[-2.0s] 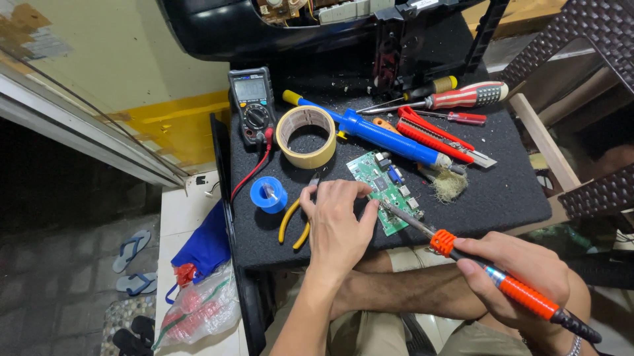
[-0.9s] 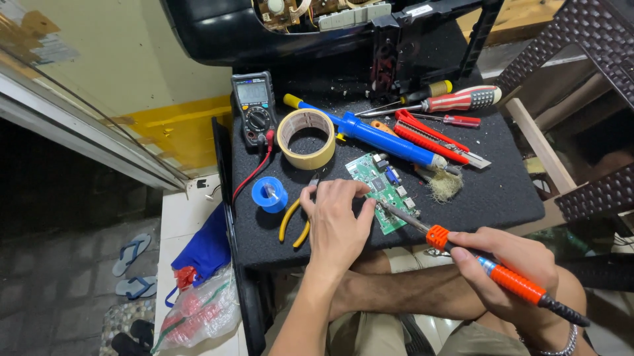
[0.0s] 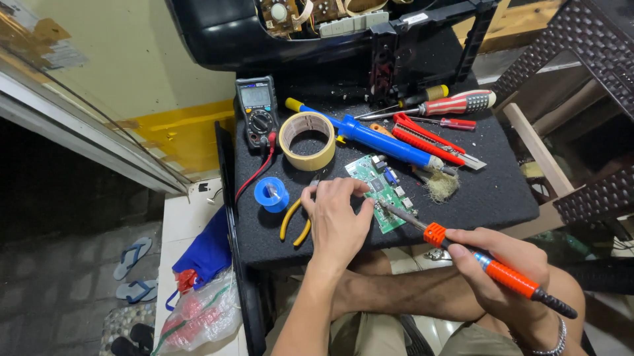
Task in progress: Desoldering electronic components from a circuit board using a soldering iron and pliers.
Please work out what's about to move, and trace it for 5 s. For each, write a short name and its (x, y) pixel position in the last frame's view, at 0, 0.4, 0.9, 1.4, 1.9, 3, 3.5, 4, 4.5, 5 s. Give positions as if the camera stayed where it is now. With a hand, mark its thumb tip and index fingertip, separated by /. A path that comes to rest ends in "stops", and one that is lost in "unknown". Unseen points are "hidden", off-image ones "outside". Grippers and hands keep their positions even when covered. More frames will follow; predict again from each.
orange soldering iron: (455, 245) (453, 245) (452, 246) (475, 234) (420, 189) (440, 179) (496, 215) (494, 222) (492, 224) (491, 229)
blue solder wire spool: (271, 194) (271, 194) (271, 194) (271, 194) (271, 194) (349, 191) (367, 202) stops
left hand: (369, 200)/(365, 192) (370, 200)/(365, 193) (368, 200)/(366, 192) (351, 202)/(363, 195) (298, 248)/(302, 238) (367, 198)/(344, 161) (375, 209)/(364, 176) (373, 207)/(359, 179) stops
right hand: (456, 254)/(452, 237) (453, 255)/(450, 238) (451, 254)/(447, 241) (481, 253)/(476, 225) (410, 212)/(405, 184) (420, 199)/(421, 174) (510, 211)/(498, 206) (509, 218)/(496, 214) (503, 220)/(494, 214) (499, 229)/(494, 226)

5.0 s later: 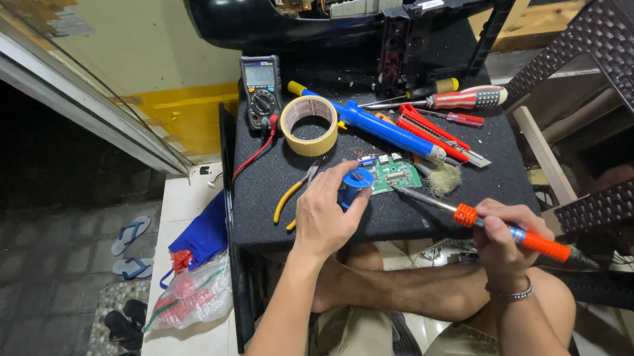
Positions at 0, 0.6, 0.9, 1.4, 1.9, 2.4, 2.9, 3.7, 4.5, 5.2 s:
orange soldering iron: (485, 222) (448, 260) (444, 261) (447, 261) (448, 260) (448, 261) (448, 261) (458, 258) (457, 258) (488, 214)
left hand: (364, 191)/(354, 164) (366, 192)/(355, 165) (365, 192)/(354, 164) (365, 192)/(354, 164) (365, 191)/(354, 163) (365, 191)/(354, 164) (364, 192)/(353, 165) (365, 192)/(355, 165) (370, 195)/(358, 163) (370, 193)/(369, 157)
right hand: (493, 223)/(488, 220) (442, 257)/(441, 254) (438, 262)/(438, 255) (442, 260)/(444, 253) (442, 258)/(443, 253) (442, 260)/(444, 253) (443, 260)/(443, 253) (453, 256)/(454, 249) (453, 257)/(456, 248) (499, 215)/(491, 204)

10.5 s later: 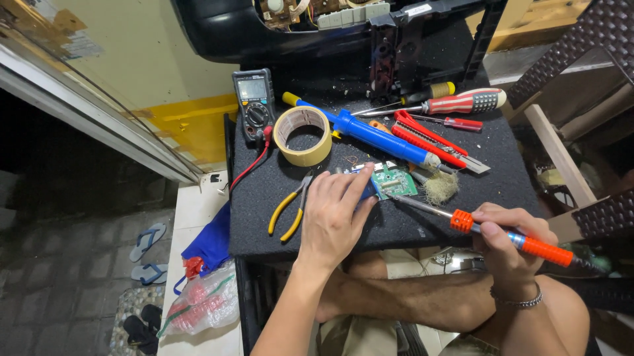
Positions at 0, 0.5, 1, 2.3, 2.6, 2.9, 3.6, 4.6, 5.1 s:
orange soldering iron: (482, 229) (504, 216) outside (452, 128) (448, 128) (449, 133) (447, 181) (402, 191) (416, 170)
green circuit board: (383, 183) (384, 183) (384, 183) (379, 170) (360, 179) (375, 191) (366, 177) (371, 196) (379, 186)
blue solder wire spool: (368, 189) (337, 182) (337, 180) hidden hidden (355, 231) (415, 203) (328, 182) (329, 187)
left hand: (372, 198)/(369, 163) (351, 183)/(328, 166) (350, 180)/(329, 173) (364, 159)/(356, 150) (346, 180)/(329, 180) (369, 199)/(352, 210) (417, 207)/(414, 195) (337, 169)/(333, 154) (337, 171)/(334, 166)
right hand: (487, 229)/(480, 222) (516, 211)/(504, 208) outside (435, 158)/(438, 115) (431, 159)/(435, 118) (425, 163)/(434, 122) (421, 201)/(441, 179) (361, 228)/(387, 184) (395, 220)/(395, 164)

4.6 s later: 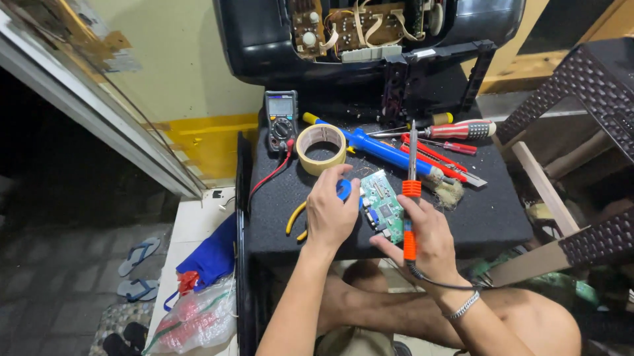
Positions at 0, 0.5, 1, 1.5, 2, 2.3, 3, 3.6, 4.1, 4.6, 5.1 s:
orange soldering iron: (411, 203) (423, 185) (486, 191) (486, 201) (475, 201) (470, 201) (469, 201) (467, 201) (466, 203) (466, 202) (471, 202)
green circuit board: (384, 206) (391, 199) (399, 194) stops
blue solder wire spool: (346, 192) (347, 196) (362, 178) (370, 182) stops
left hand: (355, 181)/(352, 168) (355, 183)/(352, 178) (366, 171)/(368, 166) (377, 172)/(375, 165) (371, 174)/(373, 168) (372, 175)/(374, 170) (373, 176)/(375, 171) (374, 178)/(377, 172) (374, 178)/(375, 173) (372, 176)/(374, 170) (373, 177)/(374, 167)
right hand: (373, 235)/(399, 195) (403, 229)/(407, 178) (496, 192)/(491, 187) (500, 194)/(492, 195) (488, 194)/(480, 195) (482, 193)/(476, 195) (481, 194)/(474, 194) (477, 193)/(473, 194) (473, 196)/(472, 199) (474, 195)/(471, 199) (482, 193)/(476, 195)

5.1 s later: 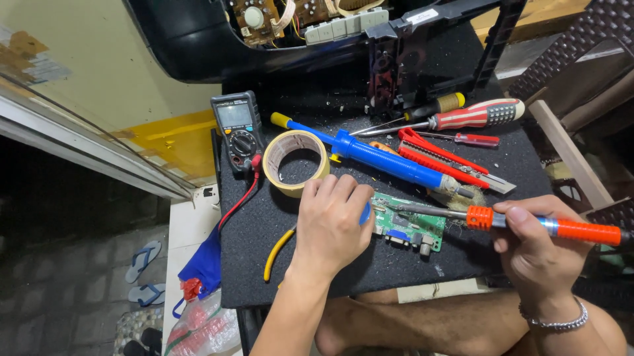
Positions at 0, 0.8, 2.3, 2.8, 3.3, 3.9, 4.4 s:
orange soldering iron: (501, 221) (497, 221) (510, 219) (522, 211) (604, 136) (603, 164) (591, 170)
green circuit board: (404, 222) (405, 223) (407, 224) (410, 227) (401, 218) (403, 210) (370, 238)
left hand: (367, 201)/(368, 190) (366, 202)/(368, 192) (366, 203)/(368, 192) (370, 203)/(367, 195) (446, 259)/(424, 241) (417, 239)/(405, 232) (336, 230)/(339, 222)
right hand: (517, 208)/(508, 210) (512, 210)/(506, 211) (530, 206)/(519, 210) (543, 205)/(530, 202) (616, 128)/(603, 118) (615, 165)/(606, 141) (613, 173)/(599, 147)

